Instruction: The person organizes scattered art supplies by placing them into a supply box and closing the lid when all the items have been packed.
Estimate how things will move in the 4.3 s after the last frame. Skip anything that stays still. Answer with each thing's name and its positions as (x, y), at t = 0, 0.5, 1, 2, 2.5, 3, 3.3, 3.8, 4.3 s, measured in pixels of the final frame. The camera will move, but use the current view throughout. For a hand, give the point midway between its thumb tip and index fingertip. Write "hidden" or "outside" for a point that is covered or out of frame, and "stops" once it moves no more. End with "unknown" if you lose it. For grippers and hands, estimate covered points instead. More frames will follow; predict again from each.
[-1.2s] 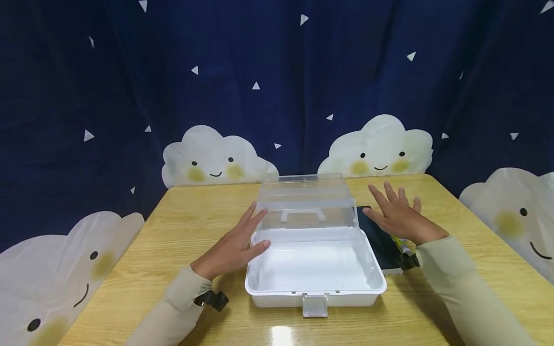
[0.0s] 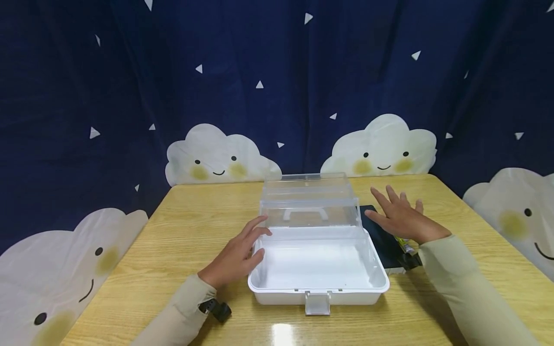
white supply box with clear lid: (315, 242) (311, 234) stops
palette case with dark teal lid: (384, 242) (384, 242) (384, 242) (384, 242) (384, 242) (384, 242) (384, 242) (372, 231) (371, 229)
left hand: (270, 242) (267, 234) (265, 230) (265, 230) (265, 235) stops

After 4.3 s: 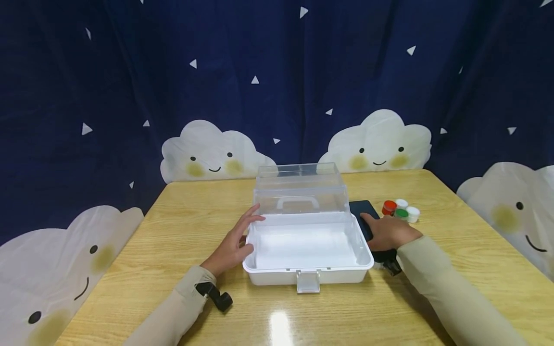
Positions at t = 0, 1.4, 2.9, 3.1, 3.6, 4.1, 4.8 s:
palette case with dark teal lid: (366, 224) (368, 207) (358, 174) (355, 175) (347, 180) (337, 189) (325, 208)
right hand: (364, 232) (365, 213) (370, 185) (366, 186) (359, 188) (351, 197) (340, 214)

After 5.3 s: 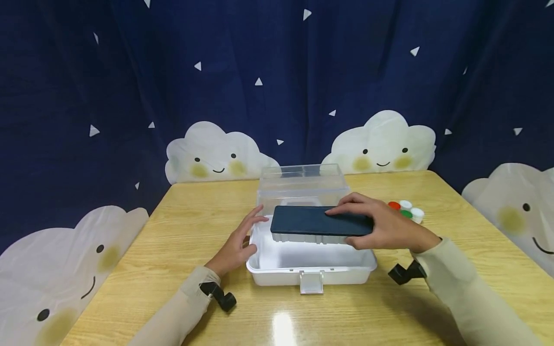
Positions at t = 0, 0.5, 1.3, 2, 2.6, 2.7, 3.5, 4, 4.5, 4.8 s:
palette case with dark teal lid: (322, 223) (319, 235) (318, 242) (320, 246) stops
right hand: (339, 228) (337, 237) (333, 243) (332, 243) (332, 242) (332, 240) (344, 238) (349, 241) stops

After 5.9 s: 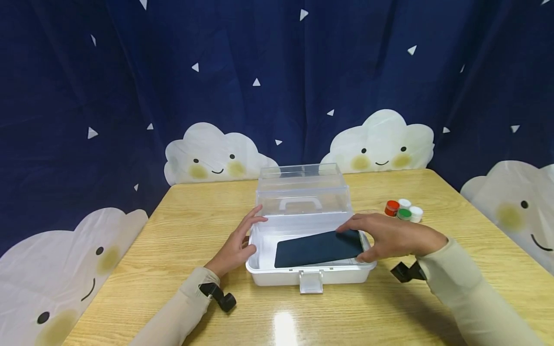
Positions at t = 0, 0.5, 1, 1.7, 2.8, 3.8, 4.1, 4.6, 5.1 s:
right hand: (349, 246) (349, 247) (348, 245) (352, 239) (359, 226) (369, 215) (372, 213) (377, 212) (380, 213)

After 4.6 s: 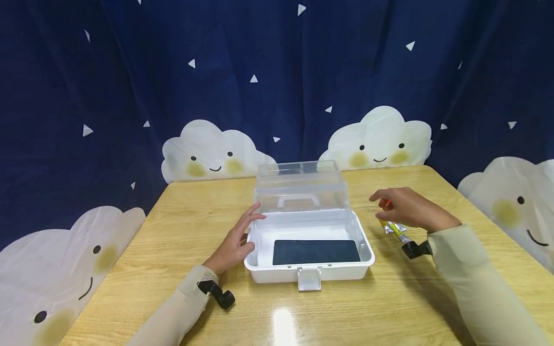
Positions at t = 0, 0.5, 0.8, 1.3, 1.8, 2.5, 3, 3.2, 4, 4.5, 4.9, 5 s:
yellow paint tube: (396, 232) (396, 232) (396, 232) (396, 232) (396, 232) (396, 229) hidden hidden hidden hidden (383, 211) (382, 211)
right hand: (375, 209) (378, 210) (379, 210) (388, 219) (391, 222) (391, 227) (392, 227) (393, 228) (392, 228) (386, 222) (380, 216) (379, 215)

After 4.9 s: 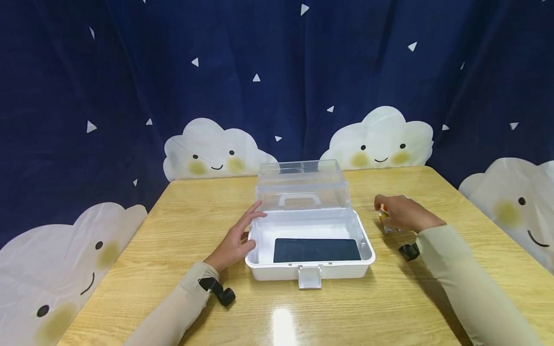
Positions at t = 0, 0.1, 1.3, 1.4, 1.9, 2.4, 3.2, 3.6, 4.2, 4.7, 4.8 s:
yellow paint tube: (383, 210) (383, 210) (377, 202) (375, 201) (368, 197) (356, 194) (345, 199) (343, 204) (342, 205) stops
right hand: (381, 215) (380, 214) (370, 202) (369, 201) (363, 196) (356, 193) (346, 198) (342, 204) stops

